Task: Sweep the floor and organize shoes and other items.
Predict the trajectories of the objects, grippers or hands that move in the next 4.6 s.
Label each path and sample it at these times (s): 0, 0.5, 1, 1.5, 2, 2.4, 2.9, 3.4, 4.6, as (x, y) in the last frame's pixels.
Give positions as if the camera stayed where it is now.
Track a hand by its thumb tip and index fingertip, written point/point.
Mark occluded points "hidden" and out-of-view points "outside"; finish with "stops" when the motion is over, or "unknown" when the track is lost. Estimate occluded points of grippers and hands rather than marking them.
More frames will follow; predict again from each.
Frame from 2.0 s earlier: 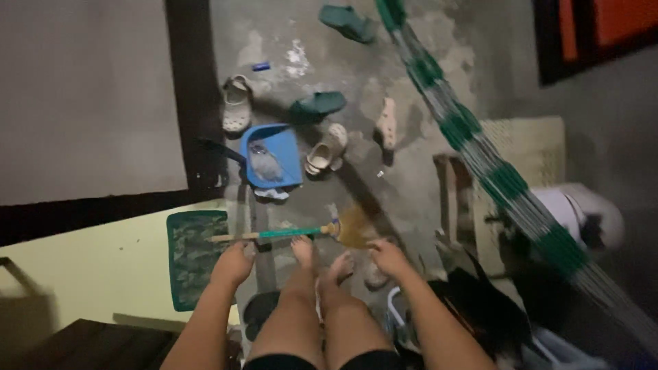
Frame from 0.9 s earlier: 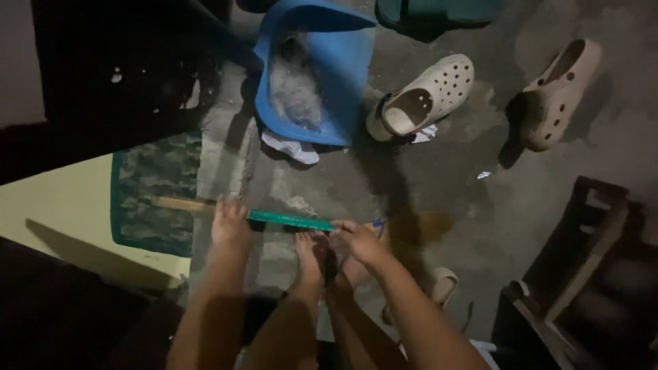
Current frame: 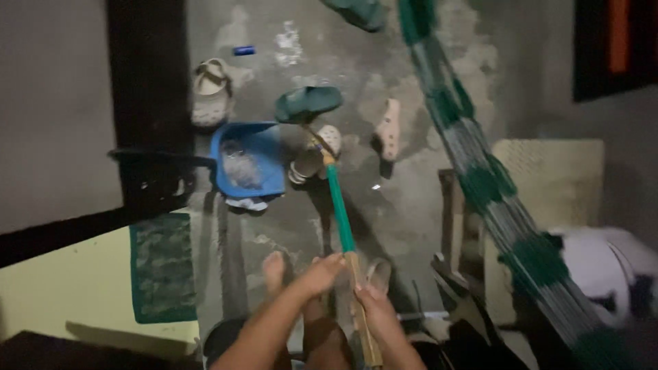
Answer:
broom with green and wooden handle: (342, 221) (384, 276) (357, 265) (332, 199) (402, 298) (400, 192) (394, 177) (350, 232) (308, 269)
blue dustpan with black handle: (250, 160) (250, 160) (250, 160) (250, 160) (250, 160) (250, 160) (250, 160) (250, 160) (259, 149)
beige-pink clog: (388, 129) (396, 102) (406, 67) (388, 50) stops
left hand: (342, 261)/(340, 251) (302, 233)/(301, 240) (294, 205)/(292, 212) (284, 223)/(279, 223) (333, 217)/(327, 217) (326, 221)/(324, 228) (326, 227)/(327, 229) (300, 232)/(294, 235) (147, 138)/(152, 146)
right hand: (360, 284)/(353, 295) (373, 297)/(364, 305) (339, 322)/(345, 317) (332, 245)/(323, 250) (410, 302)/(409, 315) (404, 249)/(410, 236) (427, 256)/(415, 259) (370, 251)/(369, 259) (365, 311)/(356, 313)

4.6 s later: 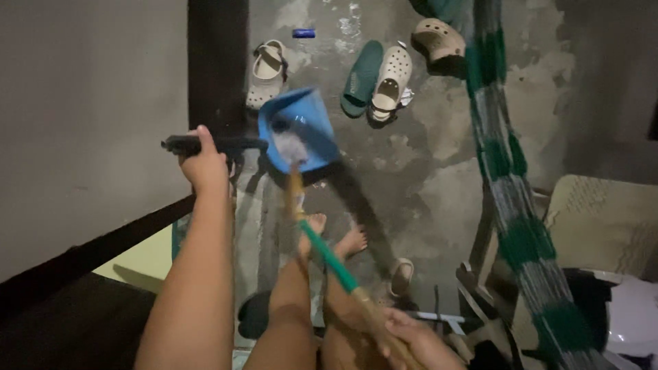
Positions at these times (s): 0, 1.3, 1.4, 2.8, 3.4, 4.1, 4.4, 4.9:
broom with green and wooden handle: (331, 259) (340, 232) (376, 205) outside outside outside stops
blue dustpan with black handle: (297, 134) (316, 94) (316, 97) outside outside (298, 8) stops
crumpled white paper: hidden hidden (361, 130) (355, 60) stops
left hand: (204, 128)/(207, 134) (186, 170)/(200, 175) (185, 175)/(203, 182) outside outside (279, 122)/(273, 125) (292, 118)/(289, 122) (284, 93)/(280, 89)
right hand: (385, 316)/(375, 315) (374, 278)/(370, 268) (393, 230)/(394, 237) outside/(336, 2) outside (355, 101)/(352, 101) (394, 124)/(396, 131) (394, 83)/(393, 80)

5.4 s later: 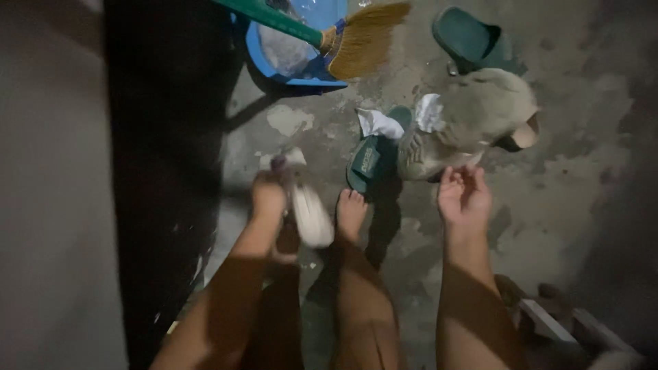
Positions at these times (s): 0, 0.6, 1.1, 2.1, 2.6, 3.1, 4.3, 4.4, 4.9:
white clog: (305, 203) (308, 245) (335, 335) outside outside outside (502, 307) (507, 310) (486, 296)
white clog: (463, 123) (371, 243) (369, 296) (387, 320) (420, 317) (463, 317) (552, 245) (555, 246) (537, 235)
crumpled white paper: (429, 112) (410, 159) (389, 211) (403, 201) (379, 201) (351, 199) (424, 110) stops
left hand: (275, 178)/(279, 169) (300, 260)/(298, 243) (345, 344)/(342, 328) outside (376, 273)/(365, 257) (344, 230)/(332, 225) (498, 196)/(488, 193) (508, 217)/(510, 193) (517, 220)/(504, 209)
right hand: (483, 167)/(475, 171) (376, 338)/(375, 292) (384, 367)/(375, 343) outside/(397, 363) outside/(442, 364) outside/(494, 361) (543, 294)/(534, 276) (547, 292)/(537, 274) (520, 279)/(519, 269)

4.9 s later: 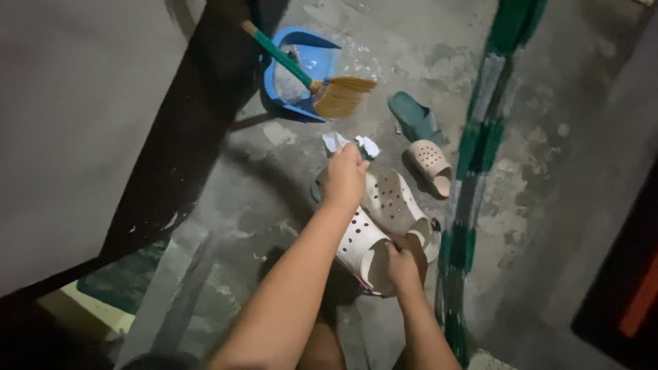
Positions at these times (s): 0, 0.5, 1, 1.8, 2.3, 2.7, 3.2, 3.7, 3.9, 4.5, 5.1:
white clog: (362, 249) (351, 227) (262, 231) (222, 214) (221, 215) (195, 225) (191, 226) (193, 217) stops
white clog: (399, 208) (383, 198) (273, 199) (229, 191) (226, 189) (202, 188) (197, 193) (206, 186) stops
left hand: (365, 165)/(357, 156) (302, 175)/(300, 182) (205, 265)/(208, 261) (232, 240)/(231, 236) (228, 224)/(221, 230) (216, 235)/(194, 242) (208, 232)/(200, 237) (210, 237)/(181, 233) (237, 244)/(219, 236) (299, 268)/(299, 254) (292, 275)/(295, 257)
right hand: (388, 243)/(392, 240) (382, 228)/(386, 224) (285, 223)/(289, 217) (242, 214)/(239, 203) (238, 206)/(235, 203) (228, 216)/(219, 209) (227, 216)/(214, 213) (305, 235)/(305, 236) (339, 259)/(343, 254) (386, 247)/(382, 239) (329, 345)/(326, 345)

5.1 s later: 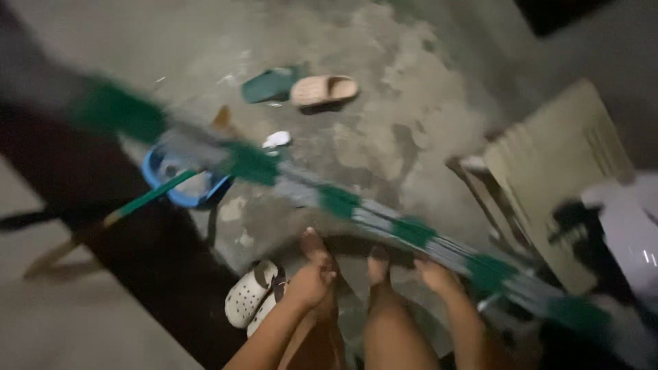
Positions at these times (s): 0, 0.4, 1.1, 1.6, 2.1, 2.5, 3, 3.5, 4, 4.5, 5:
beige-pink clog: (324, 90) (324, 90) (324, 90) (324, 90) (324, 90) (324, 90) (324, 90) (324, 90) (324, 90) (307, 79) (305, 87)
beige-pink clog: hidden (469, 286) (469, 286) (459, 293) (434, 289) (399, 303) (313, 285) (256, 230) (260, 181) (278, 170) (263, 174)
left hand: (332, 275)/(323, 262) (404, 295)/(401, 276) (421, 309)/(411, 294) (391, 282)/(394, 267) (371, 279)/(367, 265) (369, 318)/(358, 310) (304, 292)/(258, 294) (251, 232)/(227, 238) (270, 185)/(248, 191) (280, 172)/(264, 181) (260, 178)/(248, 182)
right hand: (419, 264)/(421, 265) (474, 314)/(480, 318) (449, 324)/(448, 317) (445, 308)/(452, 300) (438, 302)/(434, 303) (412, 308)/(403, 303) (340, 277)/(340, 276) (276, 203)/(273, 210) (311, 83)/(317, 88) (309, 82)/(323, 79) (313, 81)/(313, 86)

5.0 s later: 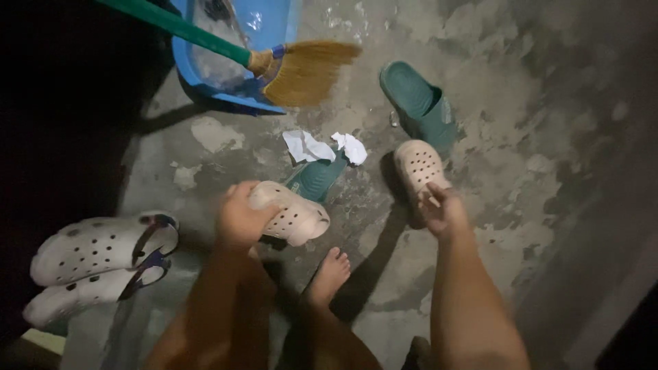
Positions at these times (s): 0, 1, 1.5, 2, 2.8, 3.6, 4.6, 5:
broom with green and wooden handle: (185, 31) (185, 31) (185, 31) (185, 31) (174, 44) (323, 338) (347, 320) (311, 256)
beige-pink clog: (423, 175) (113, 141) (104, 147) (106, 155) (106, 155) (106, 155) (106, 155) hidden
beige-pink clog: (289, 213) (83, 207) (91, 194) (78, 205) (78, 205) (78, 205) (78, 205) hidden
green and grey striped hammock: outside outside outside outside outside outside (361, 288) (419, 250)
left hand: (279, 207)/(260, 185) (91, 208)/(45, 191) (97, 200)/(51, 180) (96, 260)/(100, 254) outside outside/(227, 333) outside (516, 348)/(462, 351)
right hand: (438, 187)/(429, 184) (147, 174)/(158, 171) (165, 159)/(151, 166) (244, 202)/(245, 210) outside outside outside outside

